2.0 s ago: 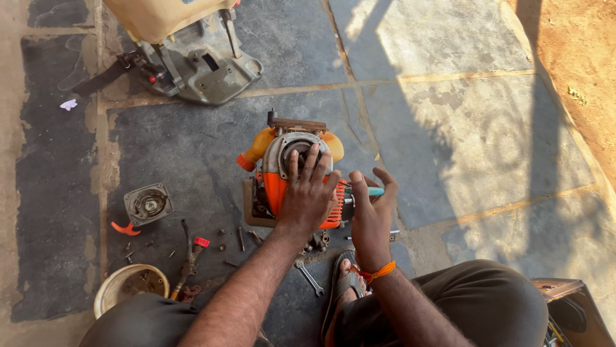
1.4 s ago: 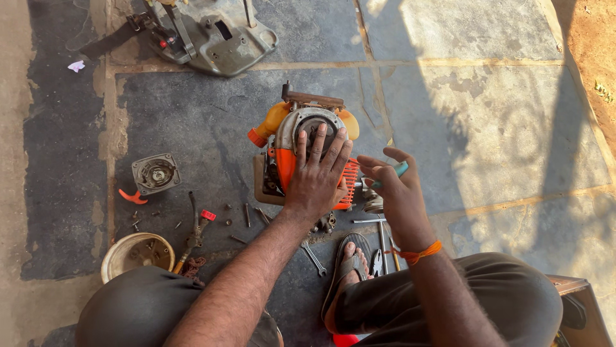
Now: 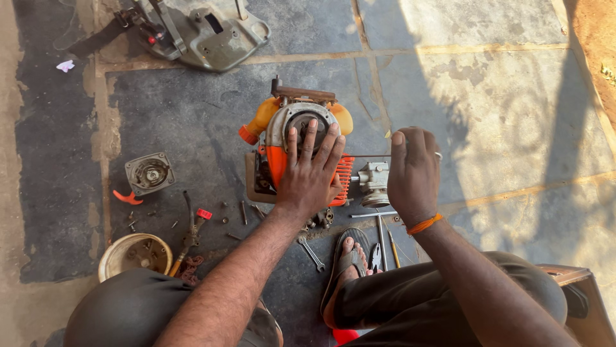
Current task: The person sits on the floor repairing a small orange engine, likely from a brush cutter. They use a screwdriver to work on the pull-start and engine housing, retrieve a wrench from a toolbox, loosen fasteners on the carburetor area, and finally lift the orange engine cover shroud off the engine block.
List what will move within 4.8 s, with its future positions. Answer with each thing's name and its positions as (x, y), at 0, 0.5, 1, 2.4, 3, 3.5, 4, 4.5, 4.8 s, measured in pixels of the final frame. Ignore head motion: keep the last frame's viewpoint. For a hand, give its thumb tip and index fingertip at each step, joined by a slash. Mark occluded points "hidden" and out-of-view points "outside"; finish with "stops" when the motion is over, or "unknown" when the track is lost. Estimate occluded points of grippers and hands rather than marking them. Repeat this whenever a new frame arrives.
teal T-handle screwdriver: (385, 155) (369, 149) hidden (388, 153) (378, 141) (369, 130) (364, 131) (355, 128) (354, 123)
left hand: (333, 176)/(340, 135) (333, 173)/(342, 135) (332, 173)/(343, 136) (334, 175)/(335, 130) (336, 179)/(324, 128) (334, 178)/(324, 129) (338, 180)/(328, 132) (334, 179)/(326, 131) (344, 188)/(325, 133)
right hand: (398, 134)/(397, 135) (358, 151)/(377, 125) (353, 162)/(385, 160) (381, 145)/(406, 134) (371, 152)/(369, 109) (364, 111)/(383, 119) (348, 113)/(377, 117) (341, 105)/(361, 103) (314, 143)/(331, 135)

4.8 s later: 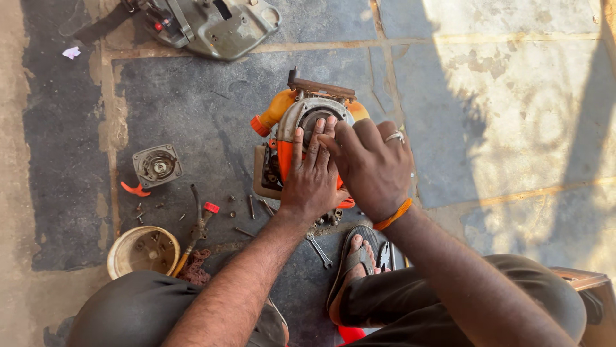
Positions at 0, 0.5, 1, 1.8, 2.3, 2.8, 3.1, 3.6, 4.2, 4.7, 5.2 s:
teal T-handle screwdriver: (369, 121) (367, 114) (377, 124) (392, 139) (393, 143) (360, 147) (370, 140) (349, 138) (381, 151) (383, 140) (370, 151)
left hand: (354, 186)/(337, 129) (349, 176)/(345, 127) (352, 182)/(343, 136) (346, 176)/(343, 127) (344, 174)/(343, 128) (348, 178)/(340, 131) (344, 177)/(341, 127) (357, 190)/(341, 128) (344, 174)/(341, 127) (347, 177)/(342, 126) (340, 173)/(338, 124)
right hand: (326, 141)/(344, 134) (357, 103)/(375, 113) (327, 117)/(338, 118) (388, 137)/(413, 92) (389, 133)/(393, 111) (355, 172)/(313, 128) (347, 137)/(343, 115) (330, 136)/(352, 136) (361, 145)/(418, 98) (371, 150)/(369, 104) (349, 151)/(369, 130)

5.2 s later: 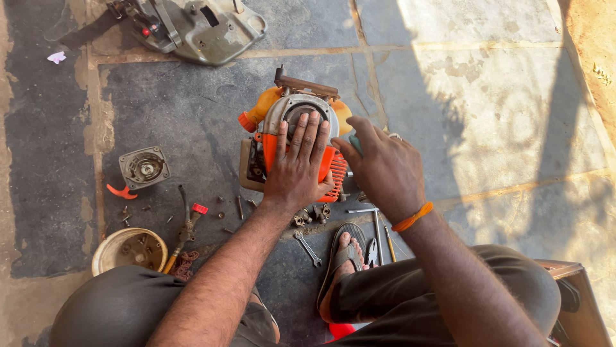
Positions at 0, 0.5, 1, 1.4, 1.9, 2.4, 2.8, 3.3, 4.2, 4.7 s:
teal T-handle screwdriver: (354, 144) (358, 160) (358, 162) (369, 161) (367, 170) (386, 150) (373, 153) (364, 156) (367, 151) (386, 137)
right hand: (335, 144)/(353, 124) (345, 167)/(350, 157) (348, 169)/(353, 140) (374, 150)/(372, 146) (371, 159)/(360, 159) (374, 153)/(372, 152) (363, 158)/(367, 176) (353, 168)/(370, 181) (361, 126)/(382, 83) (368, 136)/(374, 130)

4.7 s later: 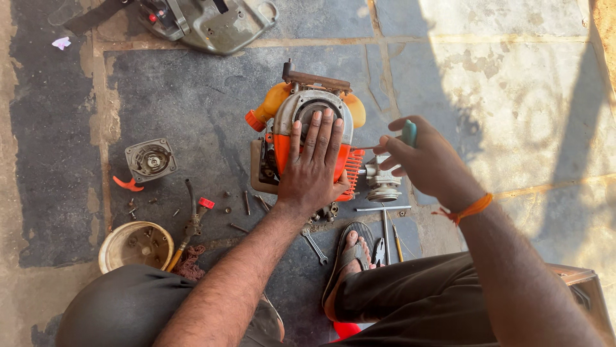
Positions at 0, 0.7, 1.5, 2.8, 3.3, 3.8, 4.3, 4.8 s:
teal T-handle screwdriver: (401, 138) (379, 130) (388, 128) (344, 145) (358, 151) (372, 158) (387, 164) (385, 149)
left hand: (345, 171)/(337, 120) (340, 169)/(333, 118) (345, 170)/(338, 120) (346, 171)/(340, 125) (348, 177)/(337, 120) (360, 179)/(338, 120) (344, 168)/(337, 118) (344, 169)/(339, 119)
right hand: (383, 137)/(389, 129) (367, 125)/(391, 129) (389, 107)/(390, 112) (343, 175)/(301, 132) (327, 164)/(336, 146) (320, 161)/(343, 153) (362, 148)/(422, 101) (368, 166)/(360, 127)

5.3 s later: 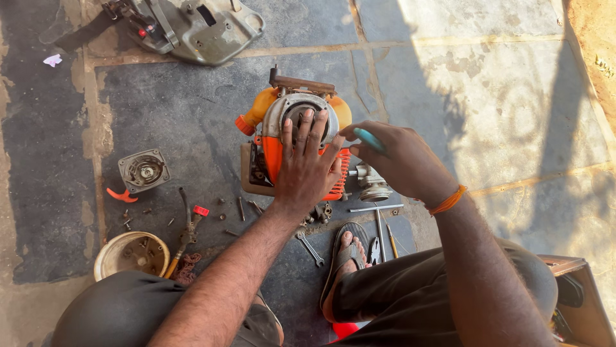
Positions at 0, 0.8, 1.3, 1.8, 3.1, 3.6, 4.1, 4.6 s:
teal T-handle screwdriver: (366, 140) (368, 130) (365, 132) (354, 141) (362, 135) (372, 144) (381, 135) (511, 198)
right hand: (353, 150)/(345, 134) (351, 139)/(372, 104) (373, 141)/(366, 125) (369, 151)/(351, 137) (364, 149)/(349, 142) (381, 151)/(367, 139) (388, 142)/(378, 134) (482, 184)/(468, 154)

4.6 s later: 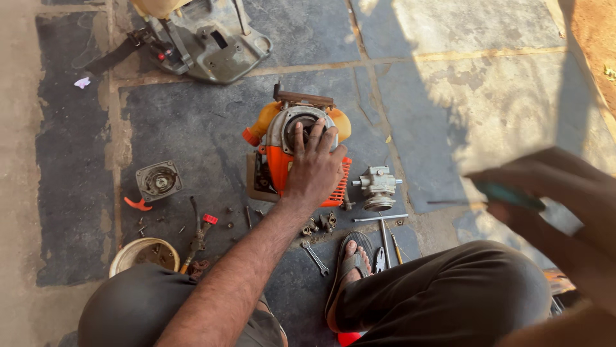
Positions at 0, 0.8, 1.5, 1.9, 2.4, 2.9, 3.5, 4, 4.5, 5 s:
small engine with orange cover: (297, 149) (296, 149) (303, 151) (303, 151) (303, 151) (303, 151) (303, 149) (307, 154) (303, 151) (325, 153)
teal T-handle screwdriver: (496, 198) (404, 182) (306, 263) (292, 270) stops
left hand: (340, 163)/(338, 151) (337, 142)/(330, 130) (205, 166)/(203, 158) (233, 221)/(225, 218) (215, 189)/(213, 194) (263, 133)/(246, 122) (290, 96)/(255, 90) (331, 94)/(308, 76) (317, 90)/(294, 100) (274, 99)/(264, 123)
right hand: (468, 185)/(455, 158) (397, 185)/(394, 174) (293, 257)/(292, 246) (291, 262)/(293, 245) (303, 209)/(307, 205) (352, 169)/(332, 182) (364, 165)/(318, 176) (363, 184)/(324, 181) (367, 175)/(328, 173) (369, 134)/(395, 127)

